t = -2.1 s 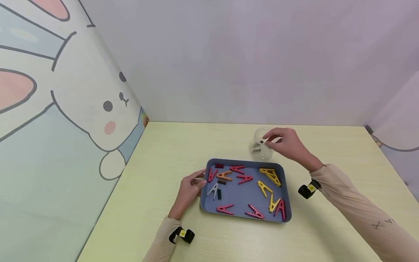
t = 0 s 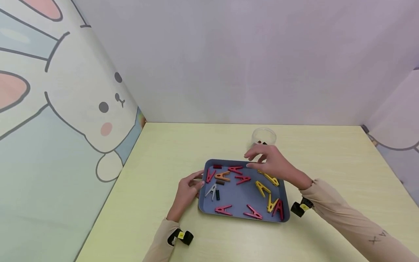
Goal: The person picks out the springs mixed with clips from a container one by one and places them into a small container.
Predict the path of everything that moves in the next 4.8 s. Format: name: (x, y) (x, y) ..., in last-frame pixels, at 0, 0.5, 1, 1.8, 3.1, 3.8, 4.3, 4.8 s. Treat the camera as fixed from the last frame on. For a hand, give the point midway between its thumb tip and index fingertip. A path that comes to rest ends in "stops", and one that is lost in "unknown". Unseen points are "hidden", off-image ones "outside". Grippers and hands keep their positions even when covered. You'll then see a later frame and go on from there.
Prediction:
right hand: (248, 165) (243, 170) (239, 173) (233, 180) (225, 190) (218, 195) (215, 198) (215, 200)

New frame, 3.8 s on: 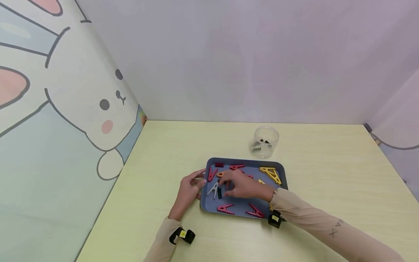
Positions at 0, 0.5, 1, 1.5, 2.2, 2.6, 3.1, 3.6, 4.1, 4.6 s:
black coil spring: (219, 194) (219, 194) (220, 194) (220, 192) (223, 188) (226, 184) (228, 180) (231, 176) (235, 172) (239, 167)
right hand: (221, 194) (218, 197) (218, 199) (218, 198) (221, 192) (224, 189) (227, 184) (230, 180) (235, 175) (240, 171)

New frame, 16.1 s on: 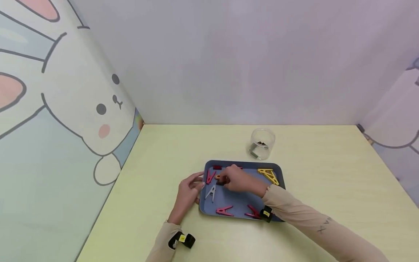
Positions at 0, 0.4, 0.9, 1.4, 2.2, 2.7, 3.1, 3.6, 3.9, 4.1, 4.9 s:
brown coil spring: (221, 183) (220, 184) (219, 186) (221, 184) (224, 177) (227, 175) (229, 173) (233, 170) (236, 168) (237, 166) (241, 160)
right hand: (222, 187) (222, 189) (223, 187) (224, 186) (228, 179) (231, 177) (233, 176) (237, 172) (239, 169) (241, 168) (246, 163)

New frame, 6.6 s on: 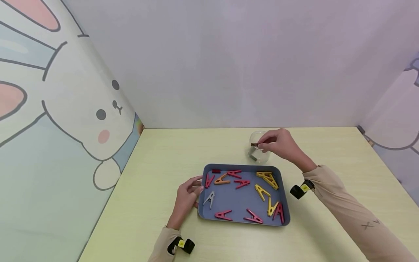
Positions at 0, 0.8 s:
brown coil spring: (255, 145) (262, 139)
right hand: (260, 147) (267, 140)

